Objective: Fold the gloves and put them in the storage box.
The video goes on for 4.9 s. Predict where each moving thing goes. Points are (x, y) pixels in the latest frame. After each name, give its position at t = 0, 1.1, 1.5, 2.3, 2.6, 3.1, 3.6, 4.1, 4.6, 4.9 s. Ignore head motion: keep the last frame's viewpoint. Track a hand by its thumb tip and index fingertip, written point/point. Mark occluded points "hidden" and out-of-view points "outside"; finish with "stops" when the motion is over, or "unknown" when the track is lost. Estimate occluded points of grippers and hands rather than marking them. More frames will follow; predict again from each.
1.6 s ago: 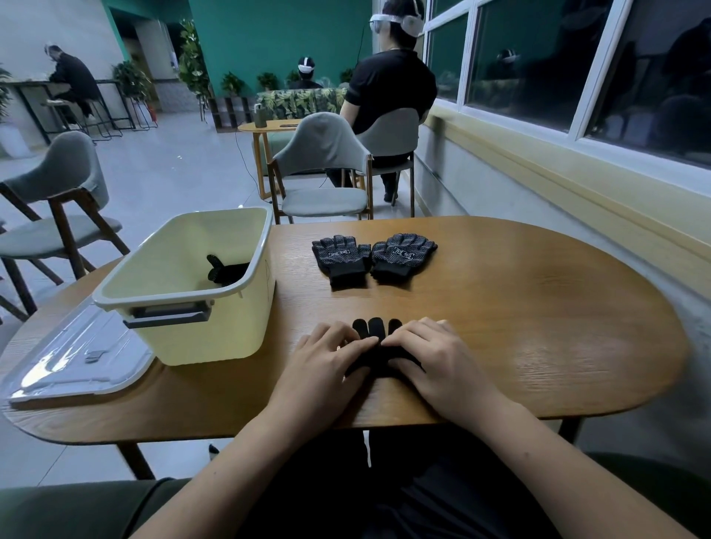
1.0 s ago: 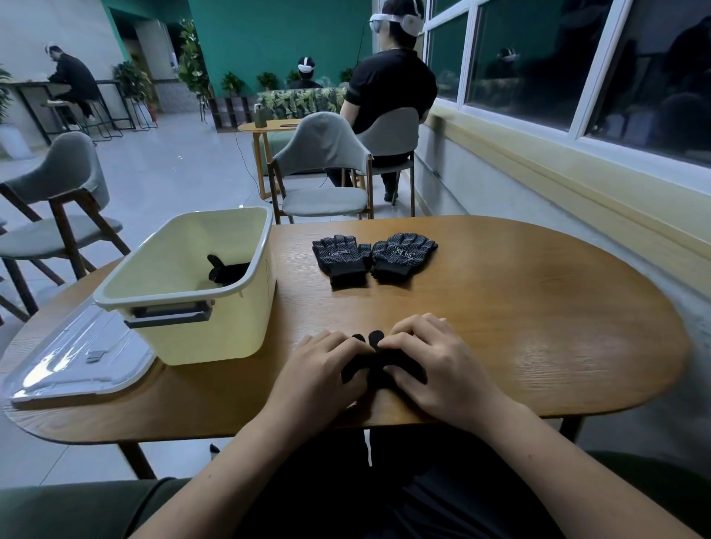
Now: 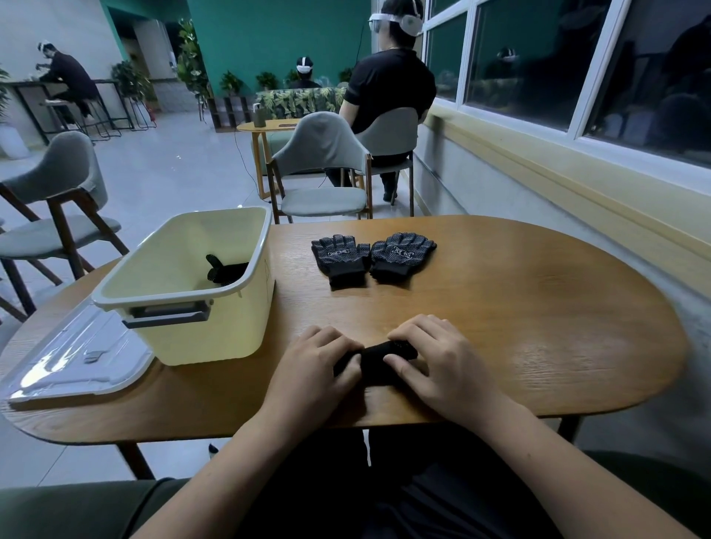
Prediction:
rolled pair of black gloves: (378, 360) (366, 318) (270, 250) (226, 271) (230, 280) (223, 282) stops
black grip-dotted glove: (341, 259) (341, 259) (341, 259) (341, 259) (341, 259) (341, 259) (341, 259) (327, 243) (342, 254) (344, 255)
black grip-dotted glove: (400, 256) (400, 256) (400, 256) (400, 256) (400, 256) (400, 256) (400, 256) (377, 249) (384, 248) (388, 248)
left hand: (360, 357)/(362, 350) (355, 327)/(368, 305) (262, 263)/(276, 237) (210, 268)/(218, 261) (220, 284)/(223, 272) (250, 226)/(249, 211) (348, 224)/(350, 209) (347, 263)/(354, 253) (345, 265)/(340, 272) (332, 262)/(333, 263)
right hand: (392, 355)/(395, 340) (382, 330)/(377, 304) (295, 261)/(290, 241) (227, 248)/(229, 219) (240, 209)/(237, 205) (313, 225)/(309, 219) (387, 269)/(396, 264) (397, 269)/(394, 268) stops

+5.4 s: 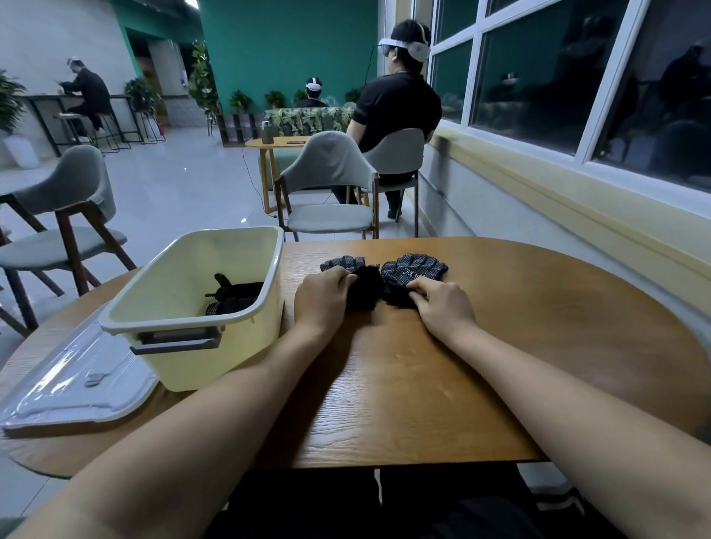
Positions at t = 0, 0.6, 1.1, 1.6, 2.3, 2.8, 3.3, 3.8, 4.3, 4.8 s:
black grip-dotted glove: (358, 282) (366, 329) (377, 362) (379, 362) (397, 377) (397, 377) (397, 377) (397, 377) (397, 377) hidden
black grip-dotted glove: (408, 276) (408, 277) (408, 278) (408, 277) (409, 269) (359, 306) (376, 274) (398, 307) (400, 352) (403, 369)
left hand: (351, 273)/(345, 281) (367, 358)/(366, 352) (387, 391)/(374, 391) (383, 395)/(379, 354) (379, 325)/(378, 309) (359, 258)/(370, 271) (367, 255)/(377, 253) (394, 330)/(398, 307) (406, 390)/(407, 382) (412, 414)/(414, 406)
right hand: (412, 293)/(408, 287) (412, 292)/(407, 287) (413, 292)/(407, 287) (413, 292)/(406, 287) (415, 233)/(416, 241) (363, 257)/(354, 268) (385, 248)/(338, 320) (424, 242)/(367, 286) (421, 264)/(376, 310) (412, 273)/(380, 312)

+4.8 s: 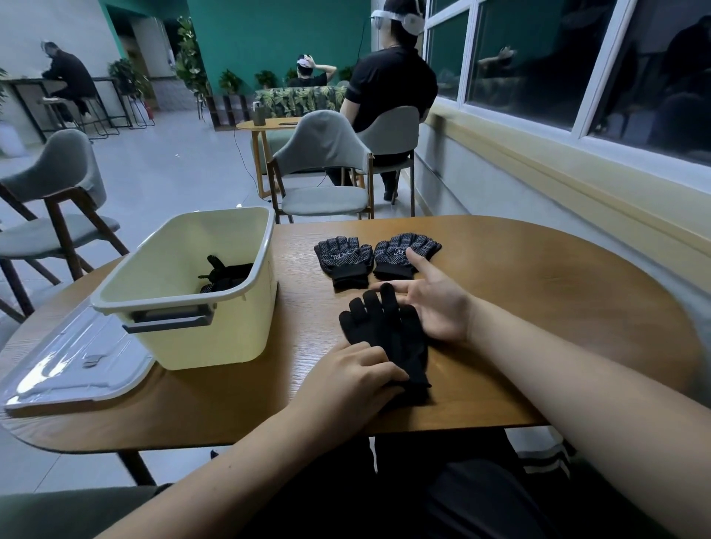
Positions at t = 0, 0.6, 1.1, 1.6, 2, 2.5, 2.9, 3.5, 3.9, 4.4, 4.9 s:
left hand: (403, 385)/(406, 378) (402, 378)/(405, 349) (400, 379)/(398, 331) (398, 373)/(402, 347) (395, 373)/(401, 337) (393, 368)/(402, 340) stops
right hand: (403, 249)/(373, 290) (393, 274)/(383, 285) (420, 316)/(412, 295) (410, 294)/(408, 291) (389, 310)/(386, 295) (393, 294)/(393, 290) (371, 304)/(371, 297) (380, 296)/(383, 293) (365, 293)/(365, 293) (362, 304)/(363, 302) (357, 308)/(359, 302)

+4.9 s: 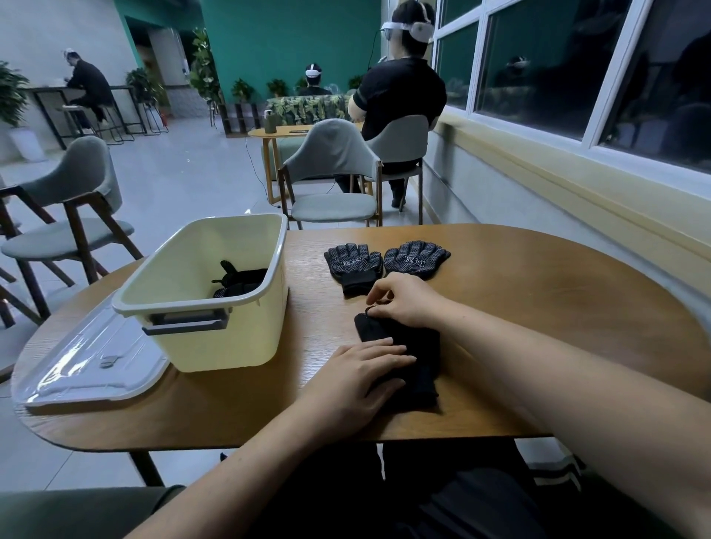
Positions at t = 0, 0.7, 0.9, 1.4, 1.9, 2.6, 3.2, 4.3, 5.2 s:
black grip-dotted glove: (404, 348) (407, 347) (407, 348) (407, 348) (408, 350) (394, 345) (394, 340) (391, 344) (390, 347)
left hand: (401, 377)/(412, 353) (399, 376)/(411, 353) (399, 376)/(411, 354) (399, 376)/(413, 355) (399, 376)/(412, 356) (409, 401)/(409, 361) (393, 381)/(395, 356) (382, 379)/(391, 363) (375, 370)/(384, 364)
right hand: (367, 314)/(369, 309) (375, 302)/(371, 300) (357, 312)/(362, 309) (360, 311)/(365, 309) (365, 312)/(370, 309) (421, 368)/(415, 365) (404, 374)/(401, 366) (400, 382)/(400, 369) (419, 363)/(405, 367)

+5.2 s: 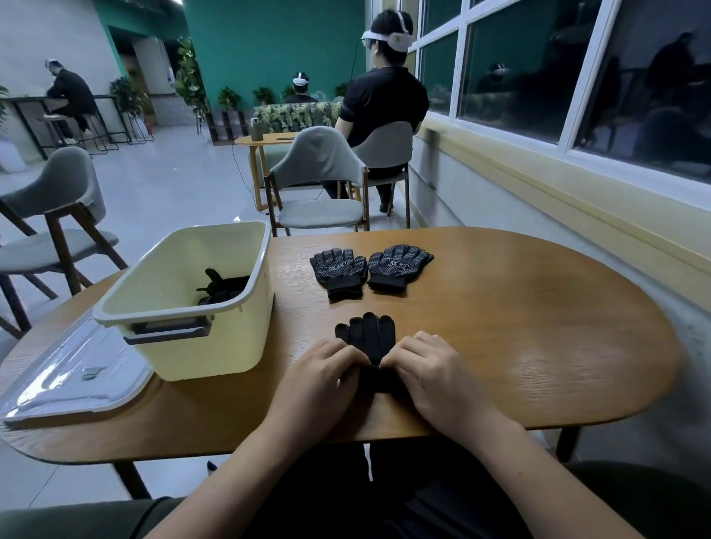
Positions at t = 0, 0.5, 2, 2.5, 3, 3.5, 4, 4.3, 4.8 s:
black grip-dotted glove: (372, 352) (372, 357) (374, 368) (375, 369) (375, 373) (375, 367) (378, 370) (376, 365) (373, 338)
black grip-dotted glove: (372, 349) (372, 354) (374, 365) (375, 366) (375, 371) (375, 365) (378, 368) (376, 363) (373, 335)
left hand: (358, 372)/(367, 365) (366, 375)/(369, 357) (361, 363)/(365, 359) (364, 381)/(367, 359) (363, 368)/(362, 361) (364, 367)/(366, 353) (355, 365)/(363, 358) (359, 377)/(363, 351) (366, 345)/(375, 322)
right hand: (401, 363)/(388, 368) (386, 370)/(387, 363) (390, 361)/(393, 363) (390, 371)/(388, 361) (391, 362)/(393, 361) (393, 354)/(392, 353) (397, 348)/(405, 350) (397, 353)/(400, 352) (384, 344)/(385, 328)

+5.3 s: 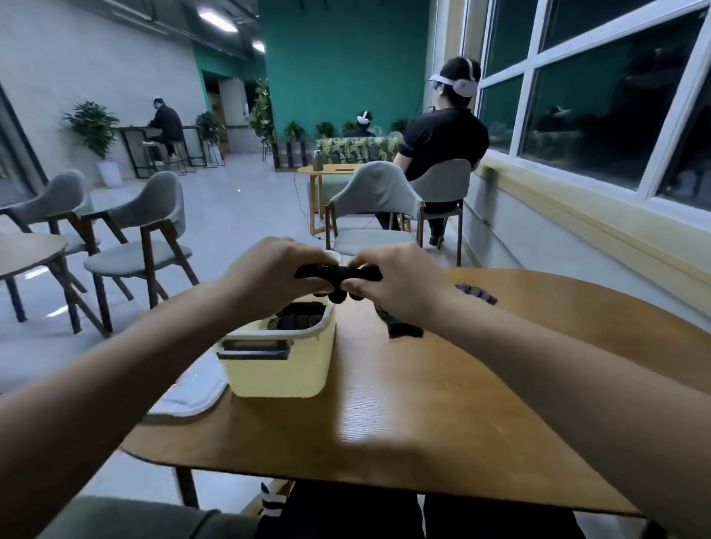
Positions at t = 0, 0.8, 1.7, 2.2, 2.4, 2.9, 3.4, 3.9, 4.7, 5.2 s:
black grip-dotted glove: (338, 277) (300, 319) stops
black grip-dotted glove: (338, 275) (300, 317) stops
black grip-dotted glove: (400, 322) (400, 322) (400, 322) (400, 322) (400, 322) (392, 306) (403, 326) (399, 306) (416, 351) (423, 391)
left hand: (327, 287)/(337, 267) (286, 330)/(292, 320) (291, 305)/(295, 299) (285, 316)/(300, 307) (292, 311)/(306, 294) (346, 260)/(357, 238) (409, 295)/(418, 268) (400, 341)/(399, 316) (388, 344)/(393, 319) (391, 341)/(393, 316)
right hand: (346, 281)/(351, 271) (316, 259)/(318, 266) (392, 270)/(389, 275) (393, 275)/(390, 280) (396, 279)/(393, 283) (401, 319)/(405, 315) (411, 321)/(409, 315) (418, 308)/(408, 304) (442, 377)/(427, 365) (440, 393)/(427, 388)

